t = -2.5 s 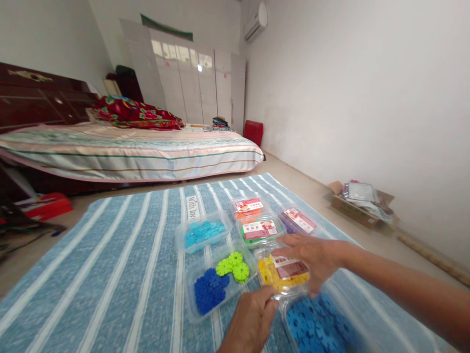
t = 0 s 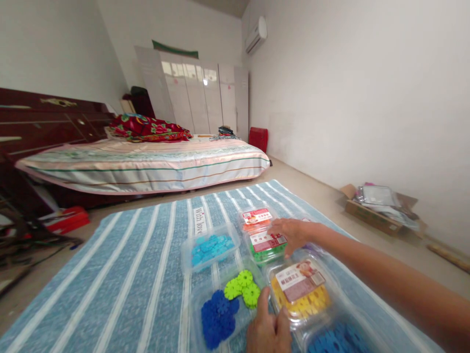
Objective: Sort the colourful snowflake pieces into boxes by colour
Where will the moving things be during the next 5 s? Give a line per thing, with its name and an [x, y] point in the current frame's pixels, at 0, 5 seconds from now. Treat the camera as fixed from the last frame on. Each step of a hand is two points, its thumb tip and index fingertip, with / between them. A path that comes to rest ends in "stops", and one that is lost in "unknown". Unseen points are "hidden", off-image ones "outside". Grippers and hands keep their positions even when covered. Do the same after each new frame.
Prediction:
left hand: [278, 308]/[266, 290] [137, 264]/[149, 262]
right hand: [288, 259]/[268, 237] [334, 233]/[335, 226]

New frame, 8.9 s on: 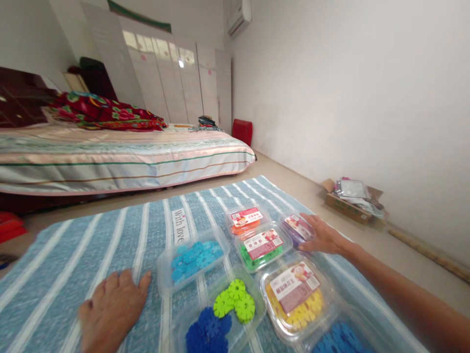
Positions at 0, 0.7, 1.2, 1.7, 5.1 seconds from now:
clear lidded box of purple snowflake pieces: [298, 230] [300, 231] [301, 229] [300, 230] [304, 241]
right hand: [300, 248]/[299, 214] [303, 248]/[302, 215] [305, 241]/[306, 213] [304, 246]/[300, 218] [271, 224]/[271, 220]

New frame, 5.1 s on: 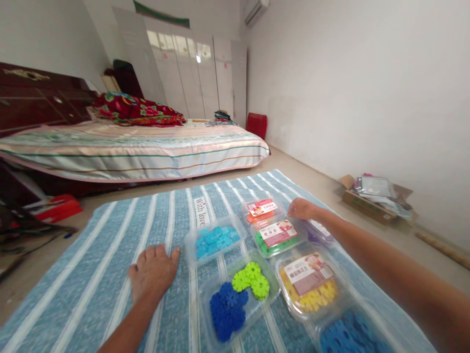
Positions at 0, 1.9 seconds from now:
clear lidded box of purple snowflake pieces: [317, 232] [314, 223]
right hand: [284, 213]/[284, 210] [300, 213]/[301, 190]

